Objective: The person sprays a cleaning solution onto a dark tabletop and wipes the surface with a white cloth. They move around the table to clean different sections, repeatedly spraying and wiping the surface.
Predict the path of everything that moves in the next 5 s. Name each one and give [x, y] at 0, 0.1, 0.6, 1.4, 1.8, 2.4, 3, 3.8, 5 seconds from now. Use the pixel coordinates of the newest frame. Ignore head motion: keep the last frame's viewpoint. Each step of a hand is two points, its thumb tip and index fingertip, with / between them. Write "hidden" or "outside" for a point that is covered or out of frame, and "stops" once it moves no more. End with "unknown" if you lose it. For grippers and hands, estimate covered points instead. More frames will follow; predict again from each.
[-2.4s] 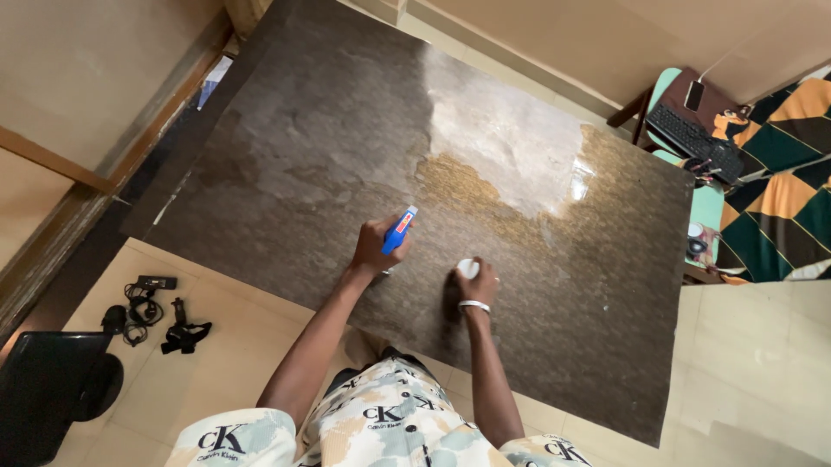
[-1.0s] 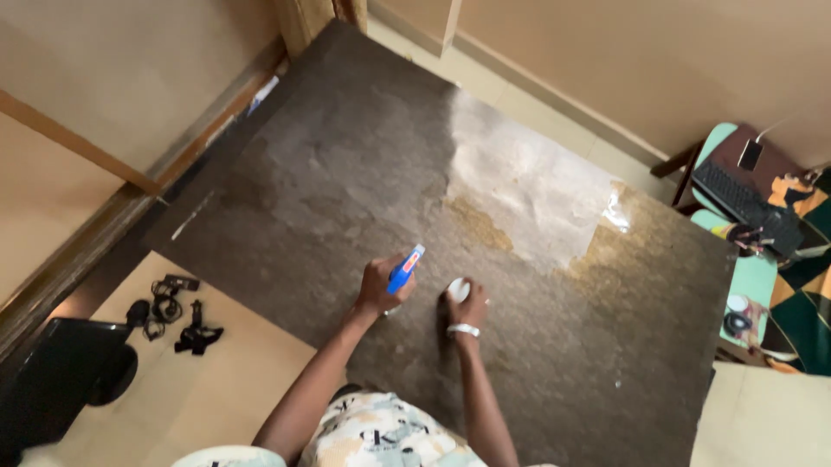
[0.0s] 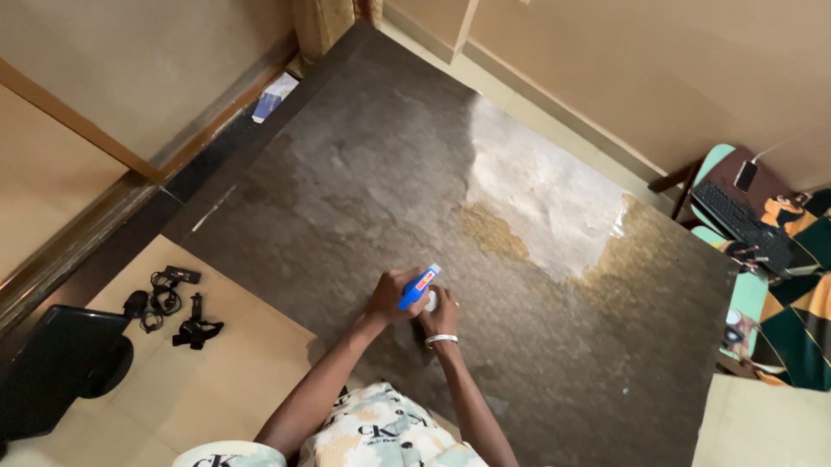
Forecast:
clear spray bottle with blue nozzle: [415, 292] [399, 295] [302, 265] [308, 258] [311, 255] [314, 248] [238, 230] [174, 213] [178, 208]
small white wiping cloth: [430, 301] [434, 299] [364, 288] [364, 264] [377, 258] [366, 255] [307, 253] [265, 223] [288, 221]
left hand: [422, 293]/[423, 280] [407, 294]/[406, 287] [309, 264]/[315, 253] [316, 259]/[319, 245] [321, 252]/[324, 243] [322, 248]/[322, 234] [244, 232]/[250, 215] [183, 214]/[180, 204] [189, 208]/[183, 203]
right hand: [423, 303]/[434, 290] [424, 299]/[439, 287] [352, 291]/[369, 279] [354, 267]/[370, 254] [366, 259]/[381, 247] [357, 259]/[371, 243] [297, 253]/[311, 238] [254, 225]/[266, 210] [276, 225]/[289, 206]

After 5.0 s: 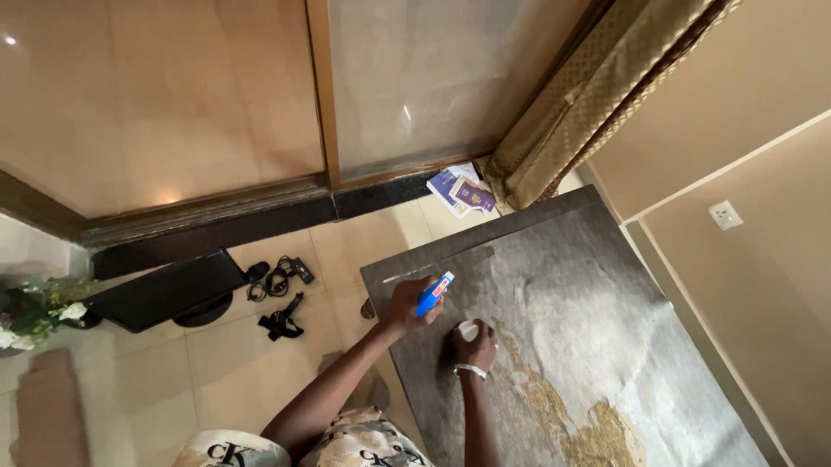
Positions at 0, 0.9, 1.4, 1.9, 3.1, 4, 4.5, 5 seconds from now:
small white wiping cloth: [467, 331] [450, 333] [447, 336] [459, 335] [488, 337] [454, 348] [464, 347] [467, 362]
left hand: [440, 303]/[437, 295] [441, 300]/[441, 289] [444, 298]/[445, 285] [445, 296]/[447, 287] [456, 299]/[457, 292] [455, 302]/[456, 291] [451, 303]/[449, 295] [449, 302]/[447, 296]
right hand: [456, 328]/[475, 319] [439, 333]/[458, 322] [438, 337]/[458, 324] [449, 333]/[468, 324] [478, 334]/[497, 328] [444, 345]/[463, 337] [455, 343]/[476, 342] [460, 352]/[480, 357]

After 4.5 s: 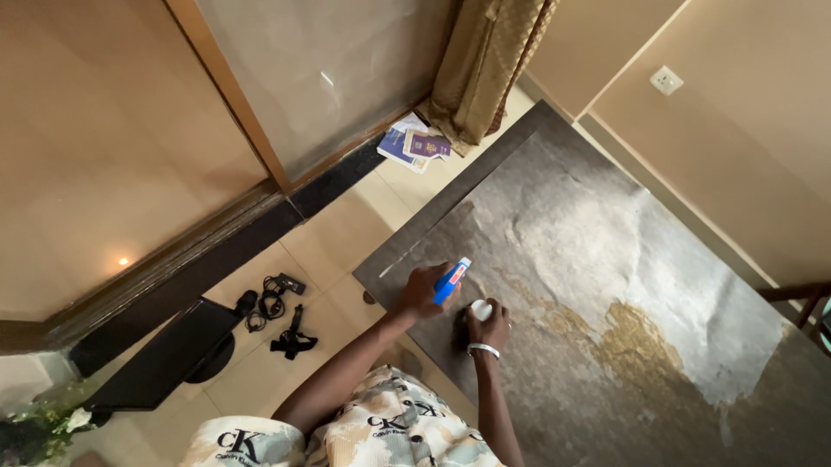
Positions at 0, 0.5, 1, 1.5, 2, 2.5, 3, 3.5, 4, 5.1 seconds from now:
clear spray bottle with blue nozzle: [449, 284] [447, 285] [449, 279] [447, 272] [437, 233] [449, 161] [466, 159] [482, 171] [509, 161] [526, 142]
small white wiping cloth: [480, 310] [489, 322] [470, 305] [467, 299] [463, 294] [445, 260] [433, 250] [449, 268] [452, 240] [440, 229]
left hand: [459, 283]/[455, 276] [456, 282]/[452, 277] [454, 285]/[465, 267] [450, 279]/[467, 269] [444, 238]/[458, 238] [457, 168]/[461, 168] [474, 166]/[478, 168] [485, 182]/[490, 185] [511, 172]/[514, 175] [529, 149]/[534, 156]
right hand: [471, 309]/[489, 300] [479, 316]/[499, 313] [460, 298]/[477, 294] [471, 290]/[485, 288] [459, 284]/[479, 288] [444, 248]/[460, 263] [433, 241]/[445, 257] [451, 258]/[460, 276] [452, 231]/[462, 248] [445, 219]/[446, 238]

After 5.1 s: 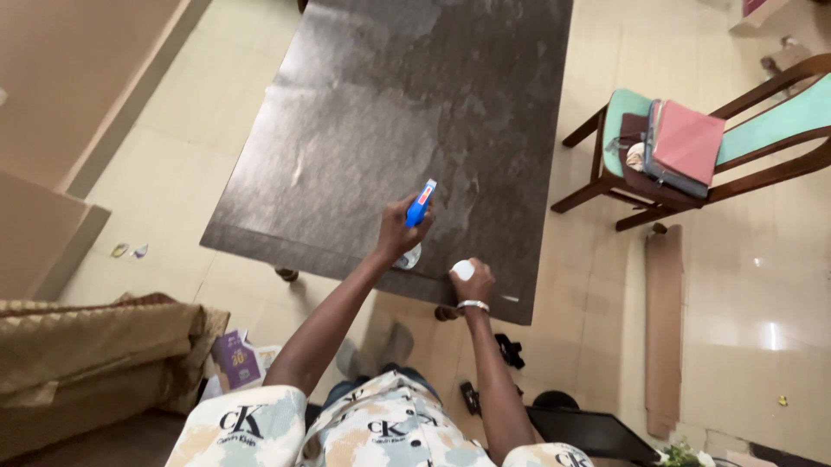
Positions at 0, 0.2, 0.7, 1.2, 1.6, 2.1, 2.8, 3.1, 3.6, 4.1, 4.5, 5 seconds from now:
clear spray bottle with blue nozzle: [414, 218] [418, 218] [420, 217] [423, 214] [427, 217] [445, 223] [399, 235] [389, 244] [383, 245] [374, 243] [368, 239] [389, 204]
small white wiping cloth: [464, 270] [469, 268] [480, 266] [477, 266] [493, 266] [481, 267] stops
left hand: [431, 209]/[428, 203] [434, 212]/[432, 207] [435, 210]/[433, 202] [439, 207]/[438, 200] [443, 208]/[441, 202] [463, 216]/[459, 210] [437, 237]/[439, 227] [435, 254]/[433, 246] [433, 253]/[426, 247] [422, 249]/[416, 244] [421, 244]/[417, 239] [410, 191]/[408, 186]
right hand: [450, 271]/[468, 259] [457, 269]/[477, 256] [468, 265]/[488, 252] [466, 266]/[486, 252] [480, 265]/[503, 253] [469, 266]/[490, 254] stops

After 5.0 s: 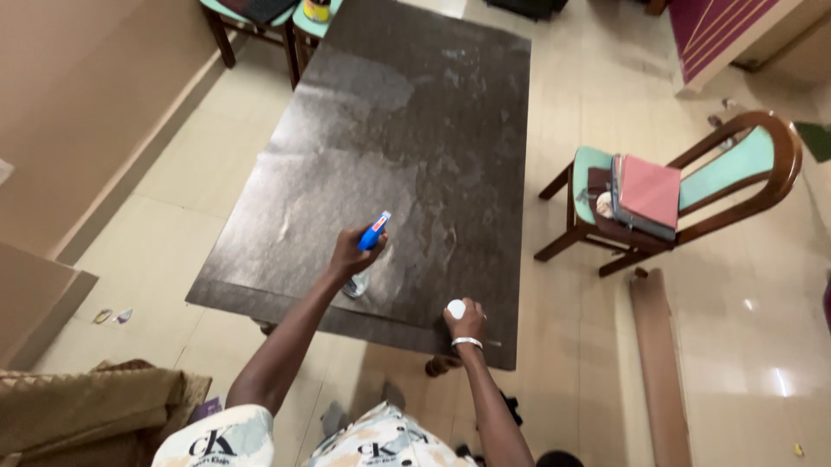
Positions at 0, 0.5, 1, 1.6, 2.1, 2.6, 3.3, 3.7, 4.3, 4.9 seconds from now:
clear spray bottle with blue nozzle: [365, 249] [353, 247] [349, 249] [350, 244] [359, 236] [366, 234] [355, 212] stops
small white wiping cloth: [456, 309] [426, 292] [438, 292] [453, 297] [441, 278] [447, 274] [439, 276] [471, 272] [445, 269] [417, 275]
left hand: [384, 236]/[383, 232] [367, 231]/[366, 233] [364, 234]/[361, 236] [365, 231]/[362, 231] [376, 223]/[372, 221] [382, 220]/[378, 218] [369, 200]/[368, 197] [371, 203]/[367, 201] [374, 199]/[371, 196] [370, 204]/[366, 201]
right hand: [445, 309]/[464, 298] [417, 293]/[433, 281] [427, 290]/[447, 280] [441, 295]/[461, 284] [429, 279]/[446, 265] [436, 274]/[454, 262] [429, 276]/[448, 264] [458, 269]/[478, 261] [434, 269]/[453, 258] [409, 277]/[425, 261]

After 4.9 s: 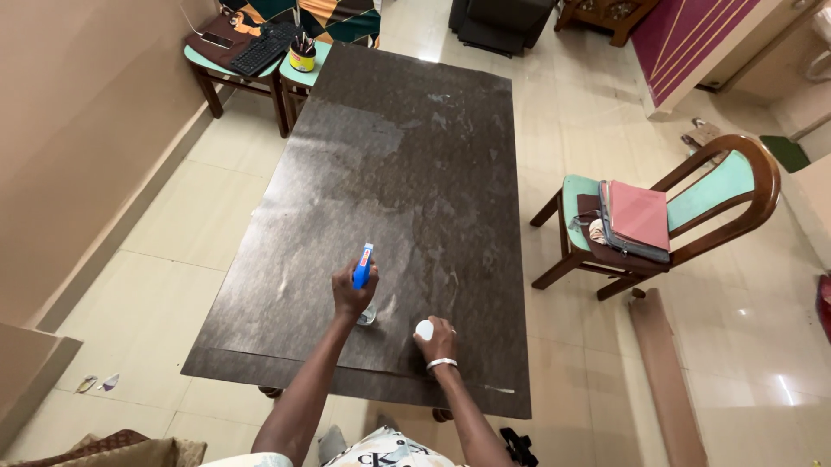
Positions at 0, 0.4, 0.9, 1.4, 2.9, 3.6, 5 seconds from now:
small white wiping cloth: [425, 330] [480, 330] [434, 330] [452, 318] [438, 310] [418, 309] [446, 289]
right hand: [417, 333]/[431, 314] [469, 329]/[491, 318] [422, 332]/[439, 315] [442, 319]/[459, 308] [428, 310]/[446, 295] [409, 311]/[424, 295] [438, 288]/[454, 278]

